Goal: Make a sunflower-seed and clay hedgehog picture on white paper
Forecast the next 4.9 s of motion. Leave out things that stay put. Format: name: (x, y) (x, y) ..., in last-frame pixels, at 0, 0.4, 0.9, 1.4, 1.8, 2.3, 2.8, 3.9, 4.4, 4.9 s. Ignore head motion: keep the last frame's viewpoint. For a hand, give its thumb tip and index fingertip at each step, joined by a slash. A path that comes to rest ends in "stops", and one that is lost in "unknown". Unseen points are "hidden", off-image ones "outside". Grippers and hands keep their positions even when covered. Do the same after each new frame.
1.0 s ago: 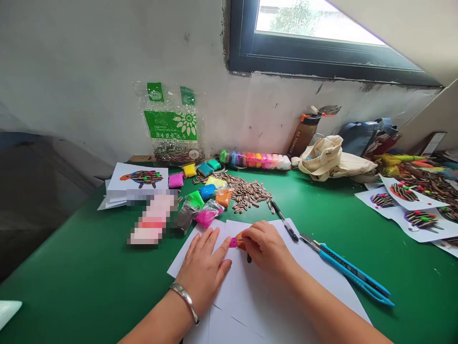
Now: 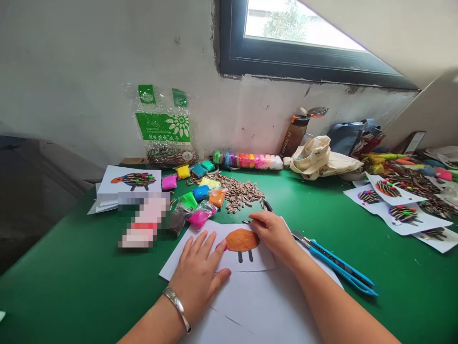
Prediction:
right hand: (256, 221)/(247, 220) (272, 248)/(261, 242) (266, 253)/(256, 247) (264, 250)/(255, 245) (266, 247)/(258, 244) (264, 226)/(254, 225) (244, 244)/(235, 237) (231, 254)/(227, 242) (231, 254)/(226, 241) (233, 260)/(226, 251)

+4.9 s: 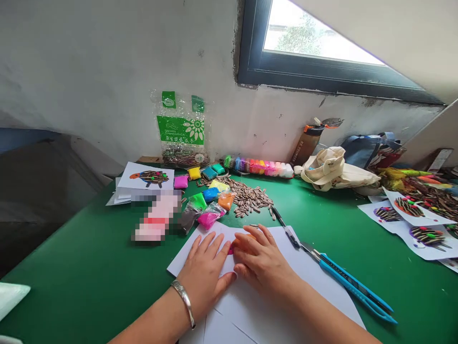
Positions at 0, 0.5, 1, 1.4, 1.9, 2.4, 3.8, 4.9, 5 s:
striped sunflower seed: (254, 225) (254, 225) (254, 225) (254, 225) (254, 225) (253, 228) (233, 243) stops
right hand: (239, 263)/(233, 253) (258, 239)/(249, 231) (253, 249)/(245, 241) (247, 251)/(240, 238) (254, 247)/(247, 238) (258, 225)/(252, 231) (238, 237)/(240, 249) (259, 207)/(256, 211) (257, 205)/(255, 208)

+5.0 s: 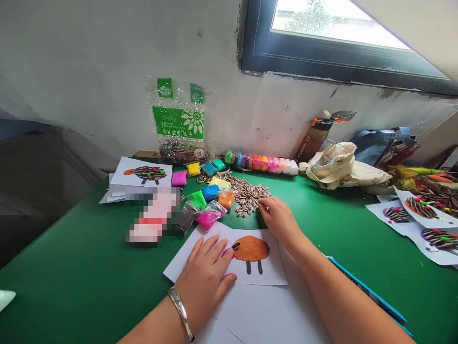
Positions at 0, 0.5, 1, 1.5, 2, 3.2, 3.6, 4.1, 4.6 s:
striped sunflower seed: hidden (256, 202) (239, 247) (237, 248) (237, 247) (238, 249) (238, 249) (238, 249) hidden
striped sunflower seed: hidden hidden hidden hidden hidden hidden (253, 215) (242, 257) (237, 252)
right hand: (260, 204)/(257, 207) (260, 204)/(255, 208) (244, 247)/(240, 253) (242, 244)/(245, 256) (245, 242)/(242, 251) (256, 223)/(256, 231) (256, 215)/(256, 220) (248, 252)/(237, 257) (242, 249)/(237, 253)

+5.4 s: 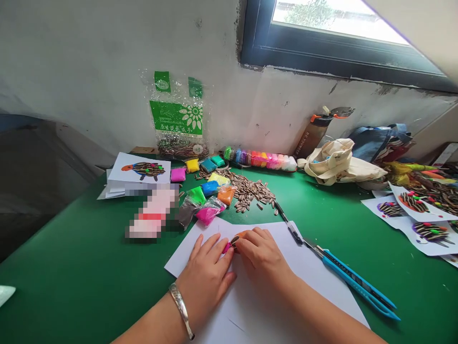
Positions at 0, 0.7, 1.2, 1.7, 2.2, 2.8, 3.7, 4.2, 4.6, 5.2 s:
right hand: (240, 245)/(240, 253) (243, 246)/(237, 250) (242, 247)/(236, 251) (240, 246)/(236, 250) (242, 245)/(237, 252) (241, 245)/(236, 252) (244, 241)/(241, 247) (243, 241)/(241, 250) (244, 240)/(243, 248) (254, 231)/(251, 236)

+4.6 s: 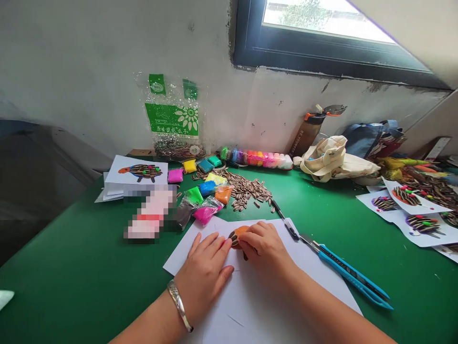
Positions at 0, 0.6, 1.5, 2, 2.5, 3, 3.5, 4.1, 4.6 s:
striped sunflower seed: hidden hidden (249, 230) (238, 227) (234, 232) stops
right hand: (241, 238)/(240, 247) (250, 229)/(248, 234) (251, 233)/(249, 236) (246, 224)/(243, 233) (239, 226)/(236, 234) (237, 229)/(237, 239) (242, 231)/(244, 242) (244, 223)/(246, 233) (241, 203)/(240, 209)

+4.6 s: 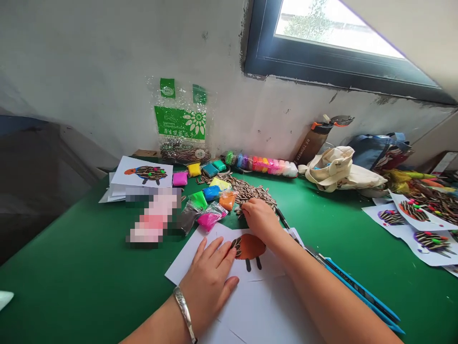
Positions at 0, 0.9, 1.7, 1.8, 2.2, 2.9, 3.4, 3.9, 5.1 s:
striped sunflower seed: (241, 209) (242, 244) (242, 244) (241, 245) (241, 245) (241, 245) (241, 245) (241, 245) hidden
striped sunflower seed: hidden hidden hidden hidden hidden hidden hidden (256, 217) (243, 249)
right hand: (246, 210)/(245, 215) (247, 239)/(243, 248) (248, 238)/(247, 245) (251, 237)/(252, 249) (248, 242)/(247, 251) (247, 221)/(243, 224) (242, 224)/(241, 227) (260, 215)/(254, 216) (246, 244)/(244, 255)

